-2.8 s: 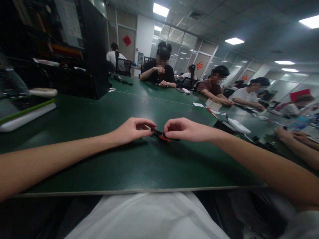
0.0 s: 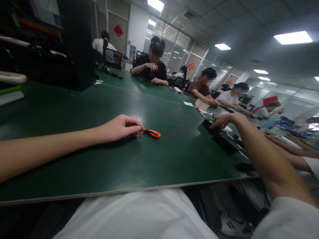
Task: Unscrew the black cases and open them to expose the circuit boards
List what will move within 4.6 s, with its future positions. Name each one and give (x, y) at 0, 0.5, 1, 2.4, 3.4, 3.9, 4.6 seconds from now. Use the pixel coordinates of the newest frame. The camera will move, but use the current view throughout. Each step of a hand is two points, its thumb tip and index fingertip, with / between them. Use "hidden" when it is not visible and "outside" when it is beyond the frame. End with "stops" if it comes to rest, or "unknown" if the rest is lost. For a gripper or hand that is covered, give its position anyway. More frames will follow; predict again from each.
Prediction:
closed black case: (211, 127) (200, 123) (151, 152) (154, 150) (152, 148) stops
orange and black screwdriver: (148, 132) (148, 132) (148, 132) (148, 132) (148, 132) (157, 131) (183, 121)
left hand: (144, 129)/(145, 132) (143, 130)/(144, 133) (143, 128)/(144, 131) (140, 149)/(155, 149) (143, 154)/(161, 149) stops
right hand: (209, 114)/(212, 115) (204, 127)/(213, 126) (162, 159)/(166, 150) (166, 156)/(171, 149) (152, 129)/(149, 125) (155, 135)/(149, 131) (187, 116)/(182, 111)

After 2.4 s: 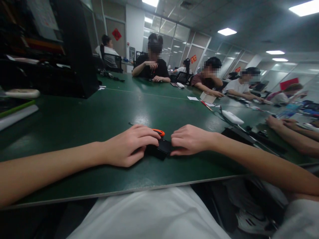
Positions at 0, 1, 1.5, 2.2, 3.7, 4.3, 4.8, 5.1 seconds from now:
closed black case: (159, 148) (156, 146) (156, 146) (156, 147) (156, 147) (156, 142) (154, 133) (153, 132)
orange and black screwdriver: (155, 131) (155, 131) (159, 130) (184, 117) (177, 117) (164, 116) (168, 110) (171, 108)
left hand: (144, 148)/(159, 147) (148, 153)/(165, 147) (148, 153)/(165, 147) (148, 152)/(165, 147) (148, 153)/(165, 147) (157, 156)/(165, 145) (153, 145)/(157, 140) (152, 142)/(155, 139)
right hand: (172, 154)/(177, 146) (155, 128)/(153, 124) (159, 133)/(153, 130) (189, 111)/(184, 106) (181, 114)/(174, 110) (155, 113)/(151, 109) (166, 110)/(154, 110) (165, 105)/(158, 108)

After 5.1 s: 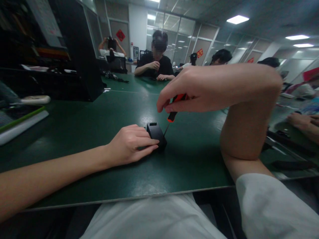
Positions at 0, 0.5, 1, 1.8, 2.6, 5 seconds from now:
orange and black screwdriver: (172, 116) (166, 111) (169, 112) (167, 118) (160, 109) (151, 104)
left hand: (155, 147)/(158, 144) (150, 142)/(161, 136) (154, 143)/(160, 138) (152, 155)/(159, 149) (152, 154)/(159, 147) (152, 154)/(158, 146)
right hand: (167, 110)/(160, 112) (165, 108)/(155, 107) (164, 111)/(158, 109) (165, 114)/(155, 114) (157, 104)/(152, 104) (144, 94)/(140, 94)

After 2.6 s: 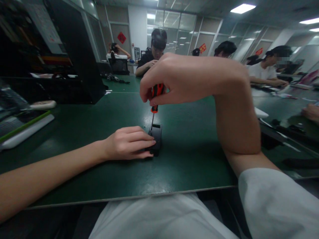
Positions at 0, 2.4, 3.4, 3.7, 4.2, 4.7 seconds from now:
orange and black screwdriver: (155, 106) (148, 103) (149, 108) stops
right hand: (151, 102)/(147, 102) (140, 93)/(137, 93) (148, 107)/(137, 104) (148, 107)/(132, 103) (145, 103)/(135, 105) (145, 105)/(137, 104)

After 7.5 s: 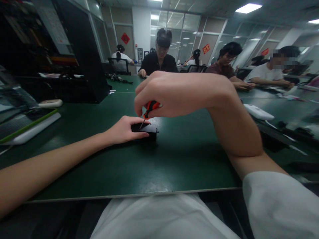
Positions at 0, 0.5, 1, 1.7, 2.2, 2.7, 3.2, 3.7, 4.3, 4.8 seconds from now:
orange and black screwdriver: (147, 114) (148, 118) (174, 119) (171, 115) (171, 117) (172, 115) (171, 115) (170, 113) (176, 129) (174, 132)
right hand: (147, 116)/(144, 117) (143, 115)/(149, 117) (176, 117)/(186, 116) (174, 114)/(177, 113) (172, 117)/(170, 117) (173, 116)/(174, 114) (172, 118)/(165, 117) (173, 119)/(164, 118) (176, 134)/(167, 131) (174, 135)/(165, 132)

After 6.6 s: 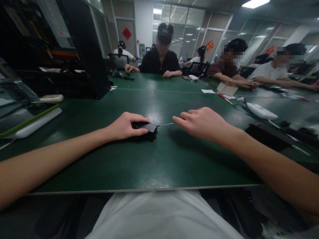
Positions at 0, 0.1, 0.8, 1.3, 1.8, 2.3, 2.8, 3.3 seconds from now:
closed black case: (145, 129) (145, 129) (145, 129) (145, 129) (147, 133) (147, 133) (149, 135) (150, 132)
orange and black screwdriver: (177, 122) (177, 123) (170, 128) (167, 125) (167, 126) (166, 128) (163, 130) hidden
left hand: (148, 132)/(151, 124) (148, 132)/(151, 124) (148, 131)/(150, 123) (149, 132)/(150, 124) (149, 138)/(153, 128) (150, 138)/(152, 129) (151, 140)/(154, 131) (150, 139)/(155, 128)
right hand: (184, 122)/(177, 119) (184, 122)/(177, 119) (167, 132)/(170, 131) (172, 130)/(165, 124) (174, 130)/(164, 125) (173, 133)/(161, 127) (173, 131)/(161, 127) (165, 132)/(159, 127)

